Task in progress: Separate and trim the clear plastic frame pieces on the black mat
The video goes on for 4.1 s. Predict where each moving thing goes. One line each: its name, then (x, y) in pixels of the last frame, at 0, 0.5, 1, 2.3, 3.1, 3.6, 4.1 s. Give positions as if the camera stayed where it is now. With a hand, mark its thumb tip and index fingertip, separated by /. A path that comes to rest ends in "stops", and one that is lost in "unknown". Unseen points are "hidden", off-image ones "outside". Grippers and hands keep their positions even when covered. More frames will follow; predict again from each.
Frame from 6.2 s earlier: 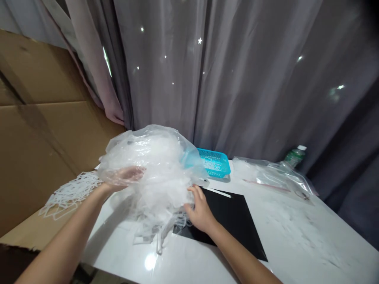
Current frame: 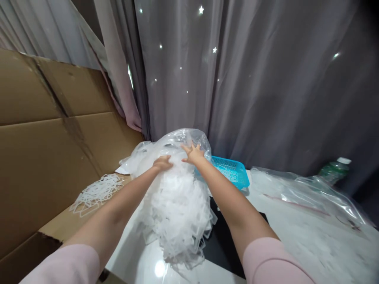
large clear plastic bag: (169, 150) (163, 151) hidden (162, 144) stops
pile of translucent plastic frames: (176, 211) (178, 212) (179, 213) (178, 212) (183, 215) stops
left hand: (174, 161)/(172, 158) (167, 179)/(168, 177) (185, 206)/(187, 186) (172, 174)/(181, 159) (174, 173)/(176, 173) (179, 184)/(188, 170) (184, 161)/(186, 158)
right hand: (182, 160)/(182, 145) (183, 144)/(186, 141) unknown

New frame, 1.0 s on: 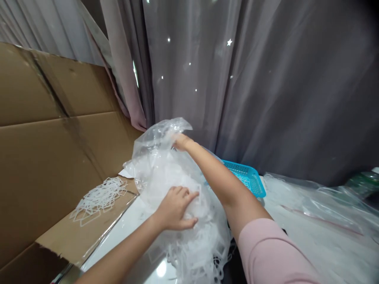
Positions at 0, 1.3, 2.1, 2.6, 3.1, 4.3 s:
pile of translucent plastic frames: (187, 225) (186, 226) (193, 231) (191, 227) (193, 233) (195, 232)
left hand: (195, 221)/(197, 196) (180, 182)/(188, 165) (182, 181)/(184, 181) (187, 193)/(196, 177) (192, 167)/(194, 164) (208, 182)/(204, 180)

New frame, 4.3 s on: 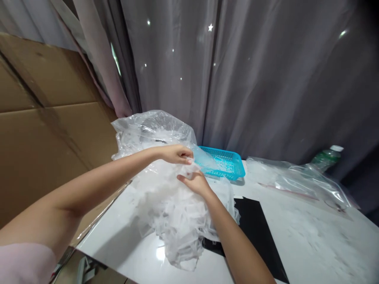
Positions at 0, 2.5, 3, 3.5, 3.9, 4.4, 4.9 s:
pile of translucent plastic frames: (181, 209) (177, 210) (178, 208) (178, 209) (182, 212) (187, 213) (186, 213)
left hand: (190, 165)/(188, 164) (167, 182)/(171, 183) (173, 165)/(178, 160) unknown
right hand: (180, 175)/(184, 167) (178, 162)/(180, 158) (200, 183)/(198, 181) (185, 180)/(192, 157) (212, 183)/(206, 174) (215, 187)/(200, 172) (180, 171)/(180, 175)

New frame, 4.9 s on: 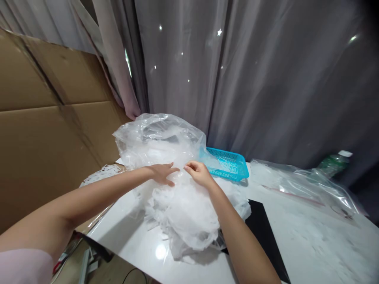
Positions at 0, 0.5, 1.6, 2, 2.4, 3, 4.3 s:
large clear plastic bag: (160, 140) (160, 140) (164, 133) (165, 129) (159, 138) (159, 136) (161, 111)
pile of translucent plastic frames: (189, 209) (192, 212) (191, 221) stops
left hand: (174, 187)/(179, 170) (175, 188)/(178, 174) (160, 124)/(159, 126) (158, 113)/(158, 113) (163, 151)/(159, 150) (154, 165)/(151, 165) (162, 158)/(153, 137)
right hand: (185, 169)/(184, 172) (195, 187)/(193, 179) (189, 197)/(182, 190) (187, 203)/(175, 204) (197, 196)/(183, 185) unknown

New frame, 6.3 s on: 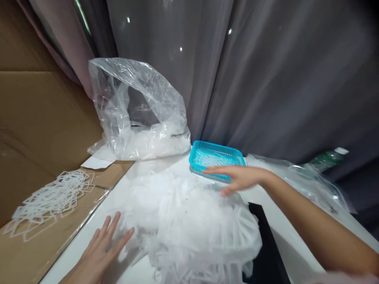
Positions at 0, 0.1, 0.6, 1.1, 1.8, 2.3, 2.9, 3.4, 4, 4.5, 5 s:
pile of translucent plastic frames: (187, 221) (187, 221) (170, 207) (149, 172) (154, 214) stops
large translucent plastic frame sheet: hidden hidden hidden hidden hidden (143, 210) (112, 147) (89, 180) (115, 207) (7, 211) (207, 271)
small clear plastic frame: hidden hidden hidden hidden hidden hidden hidden outside outside (168, 165) hidden
left hand: outside/(131, 237) outside/(131, 232) (162, 267)/(155, 224) (136, 197)/(137, 181) (150, 229)/(152, 203) (132, 192)/(131, 186) (41, 99)/(65, 99) (45, 141)/(81, 131) (103, 188)/(99, 172) unknown
right hand: (221, 198)/(204, 175) (256, 253)/(234, 197) (175, 261)/(185, 209) (140, 208)/(156, 176) (205, 201)/(208, 185) (222, 189)/(215, 188) (210, 185)/(205, 187) (167, 199)/(163, 185) outside (164, 169)/(160, 156) (208, 205)/(201, 202)

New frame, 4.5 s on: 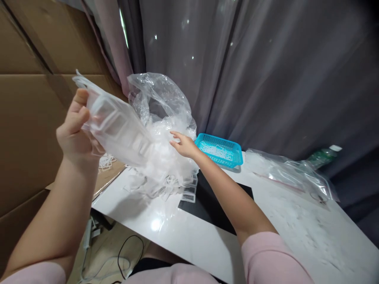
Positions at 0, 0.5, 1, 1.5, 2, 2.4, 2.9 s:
pile of translucent plastic frames: (163, 166) (163, 166) (160, 158) stops
large translucent plastic frame sheet: (115, 125) (193, 197) (172, 185) hidden hidden hidden hidden
thin clear plastic frame piece: hidden hidden (195, 173) (195, 171) (183, 173) (198, 177) (197, 183)
left hand: (89, 113)/(86, 95) (201, 220)/(212, 216) (180, 174)/(181, 169) (166, 164)/(173, 158) (169, 165)/(174, 158) (169, 166)/(176, 159) (195, 178)/(199, 178)
right hand: (172, 142)/(170, 134) (202, 174)/(198, 174) (199, 184)/(195, 179) (193, 181)/(192, 179) (184, 174)/(183, 174) (208, 181)/(204, 180) (199, 193)/(198, 177)

